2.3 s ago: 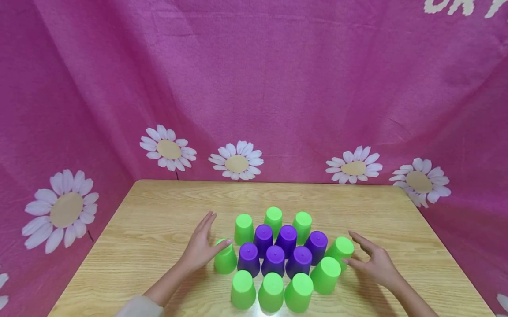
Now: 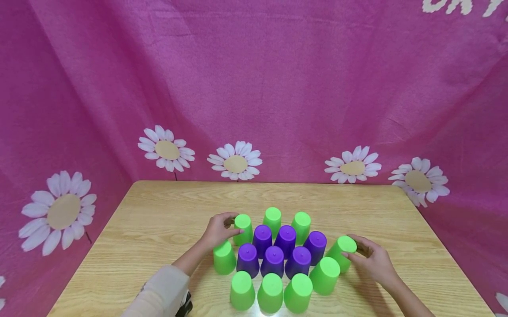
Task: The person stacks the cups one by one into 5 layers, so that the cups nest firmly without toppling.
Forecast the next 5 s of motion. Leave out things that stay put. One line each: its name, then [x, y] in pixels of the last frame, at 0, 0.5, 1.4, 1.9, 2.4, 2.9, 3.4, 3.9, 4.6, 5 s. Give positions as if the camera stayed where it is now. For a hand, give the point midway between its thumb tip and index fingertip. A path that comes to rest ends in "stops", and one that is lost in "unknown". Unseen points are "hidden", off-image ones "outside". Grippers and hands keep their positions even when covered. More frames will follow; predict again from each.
green plastic cup: [243, 229] [239, 227] [235, 217] [232, 212] stops
green plastic cup: [342, 252] [348, 241] [344, 224] [332, 213] [308, 206] [286, 197] [268, 196] [257, 198] [252, 205] [253, 205]
left hand: [245, 219] [242, 216] [237, 207] [234, 202] stops
right hand: [345, 240] [351, 228] [346, 213] [336, 203] [312, 196] [291, 187] [273, 186] [260, 188] [255, 196] [256, 196]

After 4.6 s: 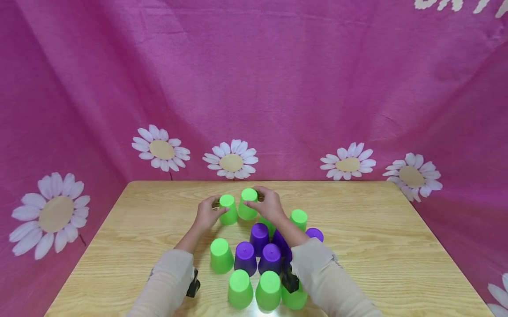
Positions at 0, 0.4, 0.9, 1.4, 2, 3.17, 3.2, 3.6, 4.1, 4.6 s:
left hand: [231, 200] [231, 200] [232, 201] [232, 201] [230, 201] [220, 223] [220, 224] [225, 235] [227, 243] [226, 241]
right hand: [252, 194] [253, 195] [252, 199] [252, 200] [256, 196] [274, 205] [274, 206] [273, 208] stops

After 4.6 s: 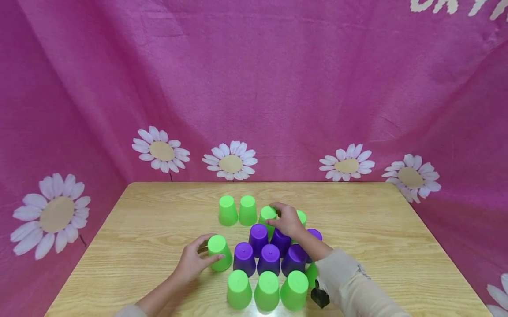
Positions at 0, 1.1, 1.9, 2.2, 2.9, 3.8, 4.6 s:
green plastic cup: [219, 253] [220, 222] [237, 204] [242, 199] [252, 194] [265, 197] [267, 204]
green plastic cup: [268, 219] [271, 209] [280, 201] [282, 200] [284, 198] [286, 201] [287, 202]
left hand: [225, 242] [225, 212] [243, 194] [248, 190] [257, 185] [269, 188] [272, 197]
right hand: [270, 212] [276, 200] [286, 191] [287, 190] [290, 188] [292, 191] [292, 193]

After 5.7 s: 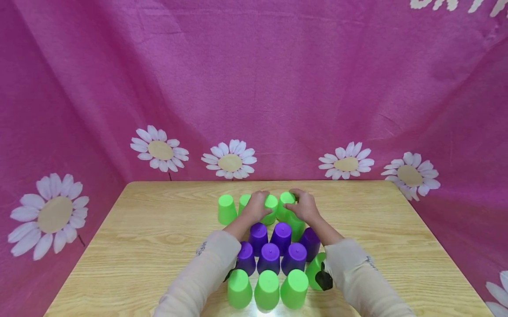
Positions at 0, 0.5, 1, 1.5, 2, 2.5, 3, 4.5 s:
green plastic cup: [296, 227] [296, 227] [296, 227] [296, 227] [296, 227] [297, 224] [296, 223] [309, 211]
left hand: [274, 200] [273, 198] [271, 191] [262, 190] [253, 197] [248, 210] [241, 221] [234, 256]
right hand: [289, 197] [290, 198] [288, 198] [293, 198] [298, 205] [299, 213] [297, 215] [312, 200]

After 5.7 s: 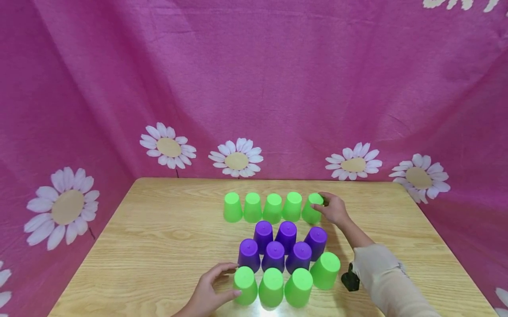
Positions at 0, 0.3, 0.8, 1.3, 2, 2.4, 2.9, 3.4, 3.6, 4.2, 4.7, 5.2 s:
green plastic cup: [245, 285] [245, 286] [245, 286] [245, 285] [244, 284] [243, 283] [236, 280] [224, 269] [222, 264] [219, 243] [222, 232] [227, 224]
green plastic cup: [325, 270] [325, 270] [325, 270] [325, 270] [325, 270] [325, 270] [325, 270] [325, 270] [325, 271] [327, 268] [336, 258] [346, 244]
left hand: [243, 272] [245, 274] [249, 274] [251, 273] [248, 273] [247, 270] [240, 268] [228, 258] [226, 253] [222, 234] [225, 222] [230, 214]
right hand: [316, 197] [316, 196] [325, 197] [333, 207] [336, 229] [330, 241] [332, 252] [330, 257] [330, 258] [330, 255] [341, 247] [350, 232]

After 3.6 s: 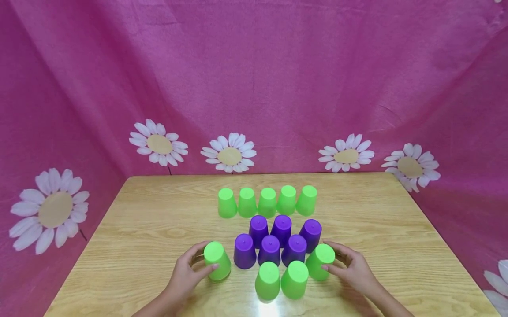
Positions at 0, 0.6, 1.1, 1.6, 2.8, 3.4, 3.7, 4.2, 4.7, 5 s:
green plastic cup: [217, 261] [214, 240] [216, 229] [221, 220] [227, 204] [230, 200] [231, 197] [233, 191] [234, 185] [235, 183]
green plastic cup: [320, 262] [322, 260] [331, 250] [340, 235] [327, 207] [314, 193] [308, 188] [303, 183] stops
left hand: [221, 249] [217, 231] [219, 219] [224, 211] [230, 195] [234, 191] [235, 188] [237, 182] [238, 176] [239, 174]
right hand: [324, 250] [325, 247] [335, 239] [344, 224] [330, 197] [318, 183] [312, 178] [307, 174] stops

